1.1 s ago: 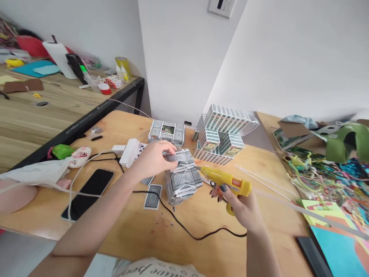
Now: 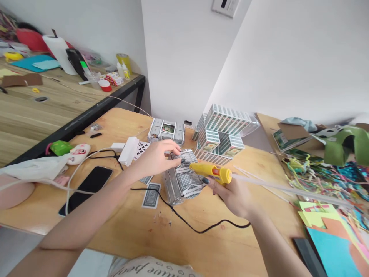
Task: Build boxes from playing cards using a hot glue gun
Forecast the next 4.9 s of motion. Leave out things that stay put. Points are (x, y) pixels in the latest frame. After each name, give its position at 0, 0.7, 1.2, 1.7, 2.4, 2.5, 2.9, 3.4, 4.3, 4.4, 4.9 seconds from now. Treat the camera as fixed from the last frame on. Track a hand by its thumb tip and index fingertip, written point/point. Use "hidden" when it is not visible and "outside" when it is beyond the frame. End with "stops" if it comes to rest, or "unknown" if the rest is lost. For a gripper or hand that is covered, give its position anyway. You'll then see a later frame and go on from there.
open gray playing-card box: (182, 177) (181, 179) (182, 180) (184, 179) (185, 178) (186, 178) (185, 176) (192, 187) (193, 196) stops
yellow hot glue gun: (213, 172) (207, 174) (207, 175) (210, 174) (227, 179) (227, 179) (222, 181) (240, 185) (234, 170) (234, 170) (230, 171)
left hand: (181, 160)/(180, 160) (181, 159)/(182, 158) (181, 158)/(182, 158) (181, 158)/(182, 158) (182, 157)/(182, 158) (181, 157)/(182, 157) (189, 203)/(173, 149) (187, 216)/(186, 157) (187, 224)/(195, 168) (187, 224)/(193, 167) (183, 222)/(190, 164)
right hand: (207, 178)/(203, 182) (201, 182)/(199, 186) (201, 181)/(203, 190) (204, 180)/(207, 191) (220, 182)/(222, 198) (220, 182)/(217, 195) (213, 183)/(208, 192) (233, 187)/(225, 196) (229, 179)/(229, 184) (228, 178)/(231, 186) (225, 177)/(230, 191)

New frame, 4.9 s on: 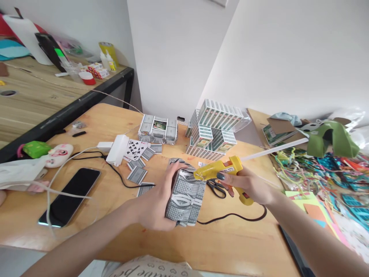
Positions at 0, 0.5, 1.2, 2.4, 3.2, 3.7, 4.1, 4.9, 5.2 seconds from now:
open gray playing-card box: (186, 196) (187, 196) (187, 197) (182, 190) (175, 175) (178, 175) (178, 175) (183, 182) (190, 171)
yellow hot glue gun: (223, 169) (221, 165) (224, 166) (232, 178) (249, 203) (242, 199) (246, 203) (233, 196) (236, 197)
left hand: (176, 222)/(182, 163) (176, 221)/(187, 164) (180, 224)/(190, 167) (178, 216)/(172, 158) (176, 194)/(156, 145) (161, 193)/(146, 157) (166, 195)/(165, 167) (170, 172)/(173, 173) (168, 177)/(174, 178)
right hand: (218, 174)/(223, 188) (216, 171)/(221, 181) (218, 177)/(222, 184) (227, 188)/(222, 189) (242, 202)/(243, 198) (237, 200)/(235, 196) (242, 202)/(240, 199) (231, 200)/(229, 202) (233, 185)/(224, 178)

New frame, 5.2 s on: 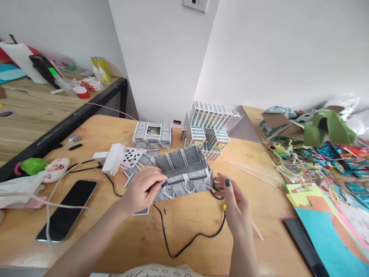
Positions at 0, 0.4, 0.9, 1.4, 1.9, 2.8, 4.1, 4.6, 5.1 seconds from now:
open gray playing-card box: (182, 174) (172, 176) (170, 177) (170, 172) (169, 172) (170, 169) (174, 170) stops
left hand: (160, 182)/(166, 182) (164, 191)/(167, 191) (150, 162)/(160, 159) (143, 170)/(152, 172) (149, 163)/(154, 158) (150, 177)/(152, 161) (152, 179)/(153, 166) (153, 177)/(148, 162) (155, 177)/(156, 165)
right hand: (226, 183)/(218, 177) (196, 178)/(198, 170) (194, 171)/(191, 164) (199, 179)/(199, 177) (196, 176)/(195, 173) (191, 179)/(197, 167) (199, 179)/(196, 170) (195, 180)/(198, 167) (192, 180)/(192, 168)

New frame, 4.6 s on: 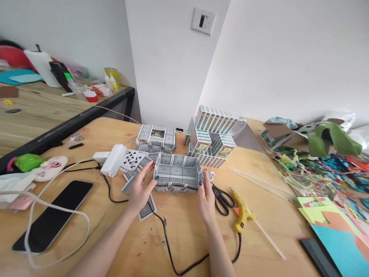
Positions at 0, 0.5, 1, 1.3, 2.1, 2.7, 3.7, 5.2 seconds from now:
open gray playing-card box: (178, 172) (177, 173) (177, 173) (177, 173) (176, 181) (178, 190) stops
left hand: (156, 179)/(152, 163) (157, 179)/(160, 167) (160, 156)/(162, 149) (160, 155)/(162, 150) (159, 160)/(158, 165) (168, 159)/(172, 159) (171, 157)/(175, 159) (173, 158)/(176, 161)
right hand: (201, 185)/(204, 172) (197, 185)/(198, 173) (197, 185)/(200, 173) (197, 185)/(200, 173) (199, 182)/(200, 170) (182, 161)/(177, 162) stops

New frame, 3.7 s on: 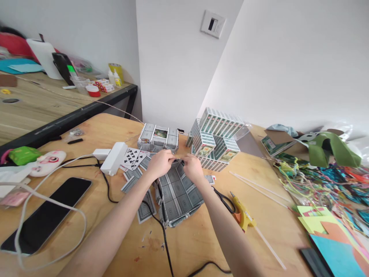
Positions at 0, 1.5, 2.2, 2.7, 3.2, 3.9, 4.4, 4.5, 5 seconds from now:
left hand: (173, 158)/(177, 161) (176, 159)/(177, 163) (179, 159)/(179, 162) (179, 160)/(178, 162) (175, 158)/(174, 162) (172, 158)/(174, 162) (174, 159)/(175, 162) (170, 161)/(174, 162) (164, 165)/(167, 163)

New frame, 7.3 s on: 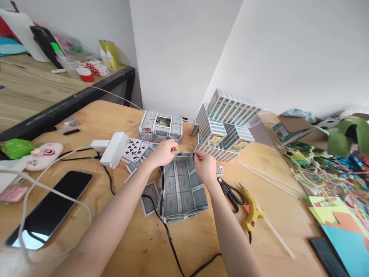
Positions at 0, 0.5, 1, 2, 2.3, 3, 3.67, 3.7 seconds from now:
left hand: (176, 152)/(177, 156) (176, 152)/(176, 156) (176, 152)/(177, 155) (177, 152)/(179, 156) (177, 152)/(180, 156) (185, 154)/(190, 159) (189, 154)/(196, 156) (188, 154)/(196, 155)

